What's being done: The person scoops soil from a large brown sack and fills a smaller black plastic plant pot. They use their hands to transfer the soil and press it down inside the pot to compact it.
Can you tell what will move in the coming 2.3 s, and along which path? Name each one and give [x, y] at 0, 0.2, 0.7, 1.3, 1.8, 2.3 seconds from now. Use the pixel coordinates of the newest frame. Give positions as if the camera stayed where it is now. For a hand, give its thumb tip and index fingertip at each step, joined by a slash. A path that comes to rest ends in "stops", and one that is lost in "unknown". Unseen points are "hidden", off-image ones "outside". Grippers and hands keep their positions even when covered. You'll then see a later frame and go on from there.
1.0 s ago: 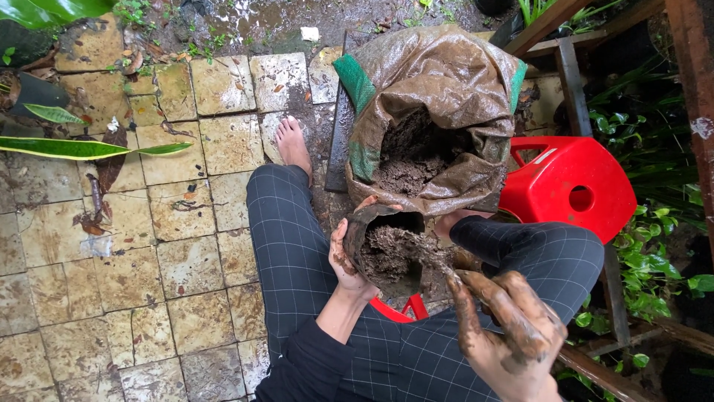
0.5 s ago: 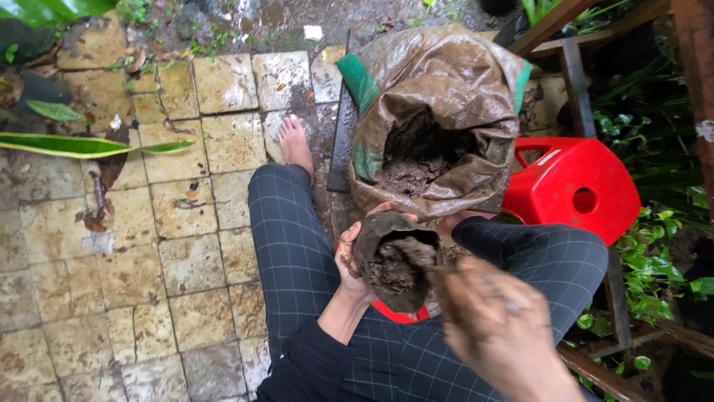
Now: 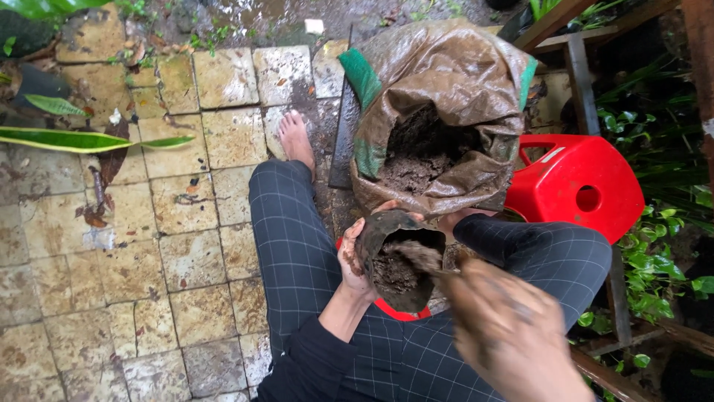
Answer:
small muddy garden trowel: [430, 264] [453, 270] [442, 275] [417, 255] [422, 255] [428, 254]
right hand: [466, 312]/[448, 280] [475, 320]/[477, 291] [467, 321]/[454, 295] [450, 306]/[432, 267] [455, 299]/[438, 271] [451, 283]/[444, 277]

